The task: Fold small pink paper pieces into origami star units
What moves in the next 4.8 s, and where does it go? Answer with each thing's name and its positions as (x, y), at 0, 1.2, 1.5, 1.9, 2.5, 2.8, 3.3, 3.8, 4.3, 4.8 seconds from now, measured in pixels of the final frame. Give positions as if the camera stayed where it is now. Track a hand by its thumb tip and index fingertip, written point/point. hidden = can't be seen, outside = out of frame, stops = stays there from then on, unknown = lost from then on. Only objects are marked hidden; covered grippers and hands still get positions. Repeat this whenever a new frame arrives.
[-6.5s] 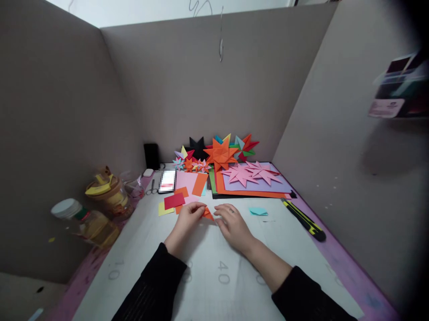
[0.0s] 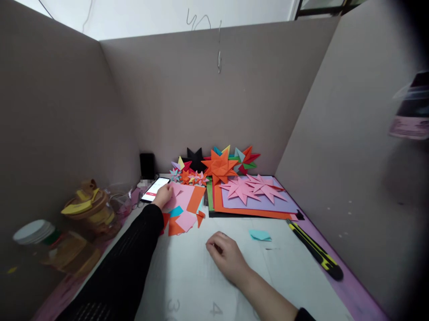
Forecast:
small pink paper square: hidden (209, 253) (206, 252) hidden hidden hidden hidden hidden (201, 250) (169, 236)
right hand: (211, 245)/(208, 252) (211, 243)/(210, 239) (210, 244)/(208, 231) (216, 244)/(214, 225) (215, 243)/(216, 233) (215, 241)/(217, 235) (219, 234)/(218, 229) (212, 246)/(207, 230) (212, 246)/(209, 246) (217, 234)/(222, 237)

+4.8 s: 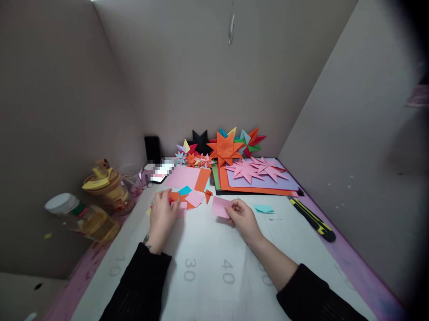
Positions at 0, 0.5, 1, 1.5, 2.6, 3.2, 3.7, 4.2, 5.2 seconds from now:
small pink paper square: (221, 208) (212, 214) (215, 214) (218, 213) (221, 215) (218, 210) (217, 211) stops
left hand: (183, 200)/(177, 192) (209, 212)/(204, 211) (214, 214)/(212, 214) (216, 217)/(214, 219) (216, 217)/(215, 221) (213, 213)/(211, 213) (212, 212)/(208, 216) (211, 212)/(206, 218) (211, 214)/(204, 210)
right hand: (226, 206)/(230, 209) (227, 214)/(220, 210) (222, 213)/(224, 216) (222, 212)/(224, 214) (225, 210)/(231, 209) stops

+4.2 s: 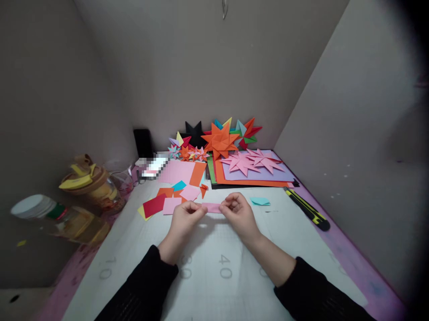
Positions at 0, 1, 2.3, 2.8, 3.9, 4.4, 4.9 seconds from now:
left hand: (206, 207)/(201, 214) (206, 210)/(199, 206) (211, 211)/(208, 210) (209, 209)/(205, 208) (208, 209)/(203, 200) (208, 210)/(206, 213) (210, 210)/(206, 216)
right hand: (221, 206)/(228, 201) (222, 206)/(228, 200) (212, 209)/(216, 213) (228, 197)/(230, 201) (218, 210)/(221, 215) (219, 211)/(222, 216) (213, 208)/(215, 211)

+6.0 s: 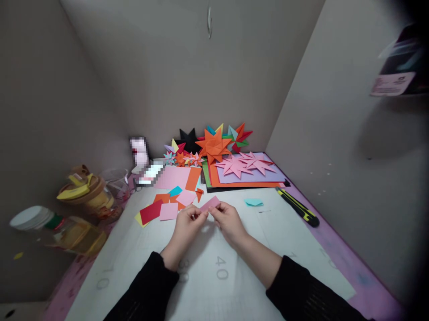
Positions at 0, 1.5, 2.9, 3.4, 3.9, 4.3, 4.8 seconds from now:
small pink paper square: (210, 205) (208, 214) stops
left hand: (206, 212)/(202, 222) (201, 214)/(202, 204) (197, 219)/(199, 211) (202, 230)/(209, 226) stops
right hand: (209, 206)/(214, 213) (216, 213)/(211, 212) (215, 217)/(212, 222) (216, 217)/(212, 221) (214, 214)/(213, 218) (213, 215)/(213, 218) (211, 212)/(211, 215)

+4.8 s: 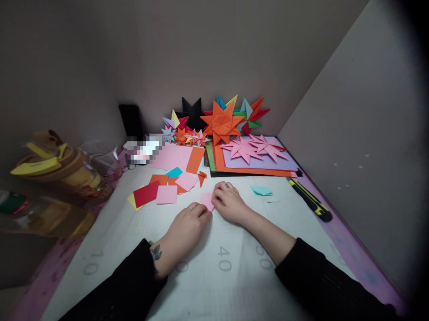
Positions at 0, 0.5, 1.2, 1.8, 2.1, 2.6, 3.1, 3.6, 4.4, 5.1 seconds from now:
left hand: (203, 220)/(211, 216) (200, 218)/(212, 212) (205, 219)/(210, 216) (204, 220)/(211, 214) (203, 222)/(210, 214) (199, 225)/(210, 213) (200, 224)/(210, 214) (200, 225)/(210, 213) (199, 225)/(209, 216) (189, 216)/(197, 212)
right hand: (214, 199)/(213, 202) (214, 198)/(213, 201) (213, 198)/(213, 201) (213, 199)/(213, 200) (213, 202)/(217, 197) (218, 197)/(219, 195) (219, 202)/(210, 202) (211, 201)/(204, 198) (204, 196)/(196, 184) (234, 196)/(229, 188)

